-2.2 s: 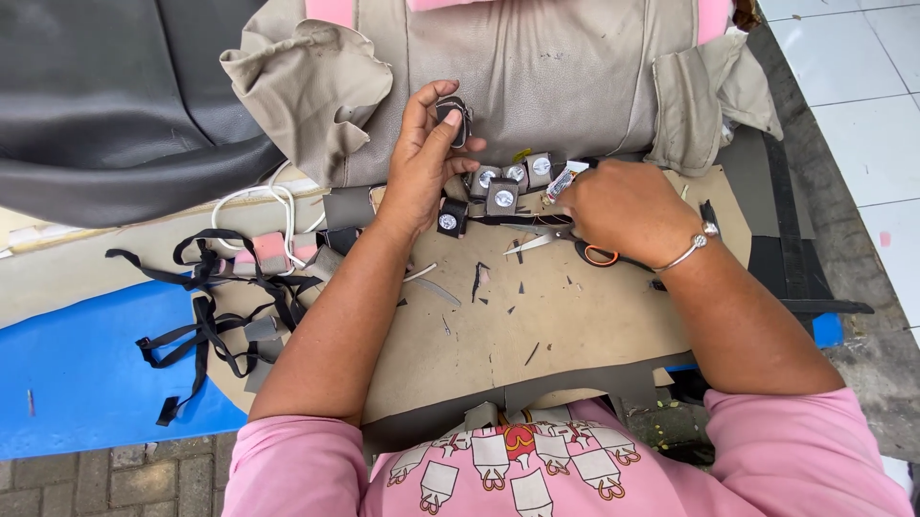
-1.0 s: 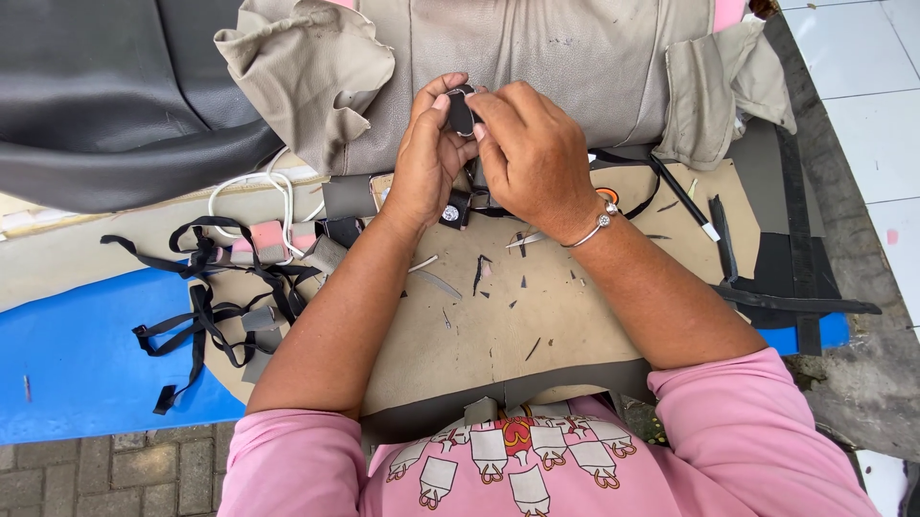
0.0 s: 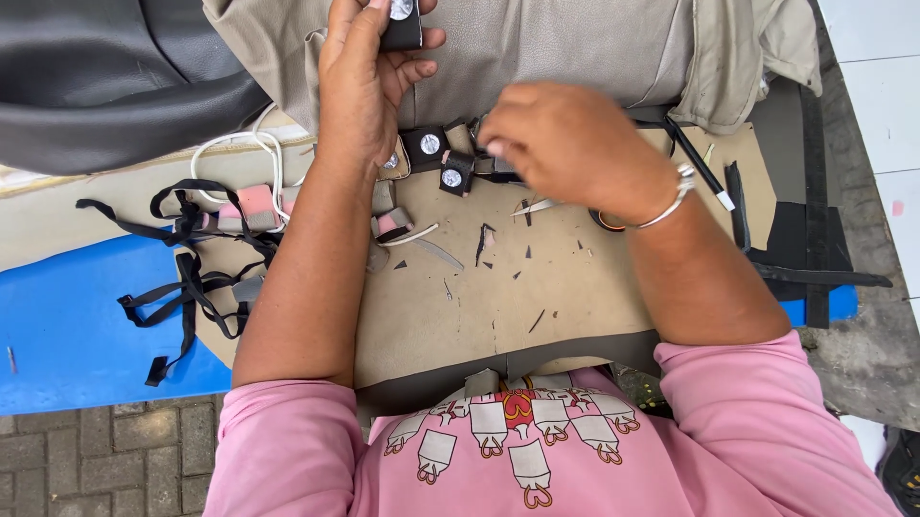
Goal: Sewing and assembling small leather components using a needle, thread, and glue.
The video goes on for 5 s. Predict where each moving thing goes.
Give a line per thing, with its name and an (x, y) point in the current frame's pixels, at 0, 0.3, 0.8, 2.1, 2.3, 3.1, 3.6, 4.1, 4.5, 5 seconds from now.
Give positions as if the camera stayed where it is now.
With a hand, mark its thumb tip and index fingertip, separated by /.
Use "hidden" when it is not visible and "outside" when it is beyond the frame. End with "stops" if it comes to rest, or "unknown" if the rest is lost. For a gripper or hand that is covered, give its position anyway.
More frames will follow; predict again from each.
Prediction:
black leather piece with silver emblem: (400, 22) (424, 31) (446, 46) (454, 55) (452, 63) (497, 118) (501, 119) (514, 110) (537, 169) (491, 101)
needle with brown thread: hidden hidden hidden hidden (589, 130) (533, 15) outside outside outside (581, 37)
left hand: (381, 1)/outside (408, 8)/(418, 3) (436, 23)/(444, 23) (446, 36)/(448, 16) (444, 49)/(466, 28) (546, 132)/(540, 119) (533, 118)/(549, 114) (541, 131)/(555, 124) (570, 192)/(574, 195) (486, 113)/(486, 117)
right hand: (499, 150)/(495, 148) (562, 154)/(571, 158) (587, 160)/(595, 149) (570, 168)/(568, 169) (585, 127)/(587, 135) (538, 37)/(540, 44) (560, 21)/(561, 26) (574, 20)/(577, 25) outside outside

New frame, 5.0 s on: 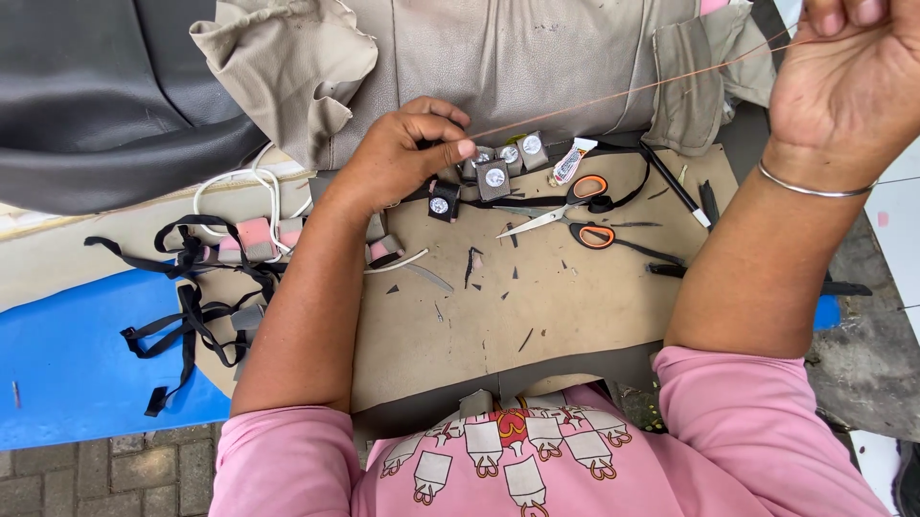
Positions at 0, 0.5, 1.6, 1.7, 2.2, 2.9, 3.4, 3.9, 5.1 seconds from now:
black leather piece with silver emblem: (473, 135) (429, 76) (484, 104) (486, 105) (461, 99) (484, 114) (484, 124) (511, 163) (496, 168)
needle with brown thread: (548, 78) (513, 112) (503, 114) (503, 118) (479, 113) (497, 119) (479, 102) (536, 105) hidden
left hand: (470, 146)/(470, 150) (436, 94)/(426, 35) (482, 107)/(480, 76) (484, 110)/(484, 80) (463, 98)/(456, 75) (489, 115)/(480, 93) (493, 121)/(488, 103) (526, 173)/(527, 152) (509, 186)/(514, 167)
right hand: outside/(900, 15) (520, 116)/(513, 108) (510, 128)/(516, 120) (509, 128)/(527, 115) (496, 140)/(503, 128) (507, 131)/(515, 130) (508, 124)/(512, 129) (529, 120)/(538, 112) unknown

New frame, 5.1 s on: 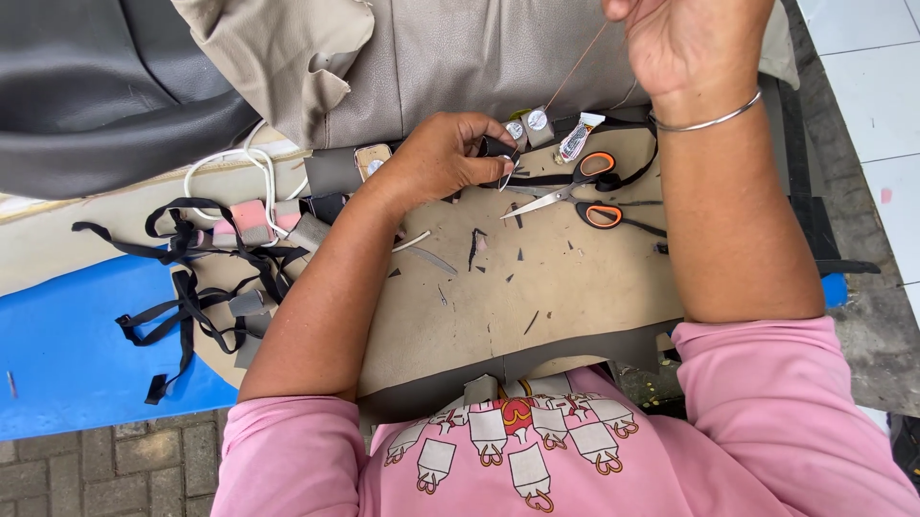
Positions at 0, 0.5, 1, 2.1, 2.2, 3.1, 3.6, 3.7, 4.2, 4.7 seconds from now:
black leather piece with silver emblem: (496, 151) (475, 136) (464, 117) (465, 81) (468, 80) (475, 88) (484, 98) (482, 100) (490, 117) (491, 122)
needle with brown thread: hidden hidden hidden (484, 104) (486, 103) (472, 85) (474, 81) (472, 84) (500, 95) (504, 93)
left hand: (510, 170)/(515, 149) (489, 151)/(492, 128) (472, 122)/(470, 102) (476, 92)/(461, 64) (481, 96)/(463, 66) (478, 88)/(471, 69) (481, 86)/(479, 79) (482, 91)/(479, 85) (508, 125)/(504, 105) (507, 133)/(503, 108)

